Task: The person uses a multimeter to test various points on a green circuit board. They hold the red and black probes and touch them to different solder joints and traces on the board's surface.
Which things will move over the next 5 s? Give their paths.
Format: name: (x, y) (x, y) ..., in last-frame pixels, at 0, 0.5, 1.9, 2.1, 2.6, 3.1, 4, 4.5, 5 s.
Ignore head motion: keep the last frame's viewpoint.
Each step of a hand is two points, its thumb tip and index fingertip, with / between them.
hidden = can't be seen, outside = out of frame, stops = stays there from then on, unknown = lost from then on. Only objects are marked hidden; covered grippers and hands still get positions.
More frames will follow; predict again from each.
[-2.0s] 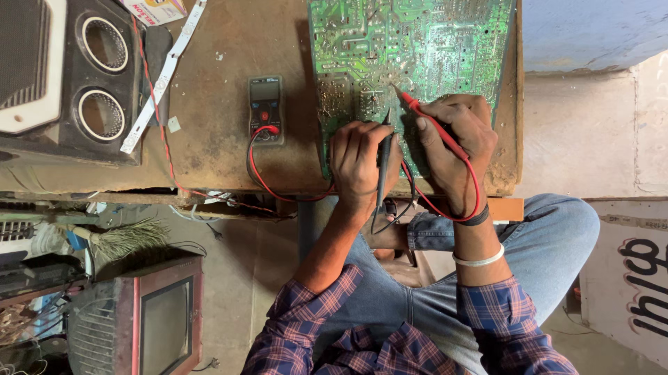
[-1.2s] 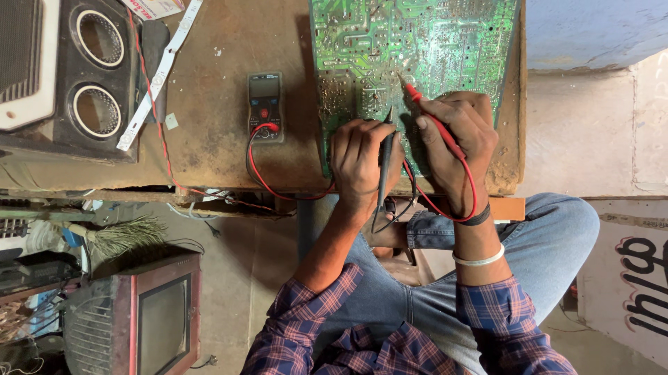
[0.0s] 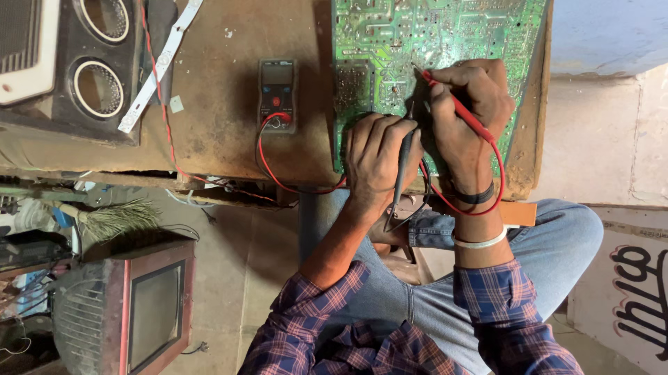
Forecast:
red multimeter probe: (457, 106) (454, 108) (444, 113) (444, 111) (448, 111) (446, 112) stops
right hand: (442, 88)/(442, 76) (429, 86)/(433, 77) (423, 95)/(425, 85) (425, 92)/(428, 83) (427, 91)/(429, 81) (426, 93)/(427, 81) (424, 93)/(426, 81) (419, 98)/(422, 88) (421, 98)/(424, 86)

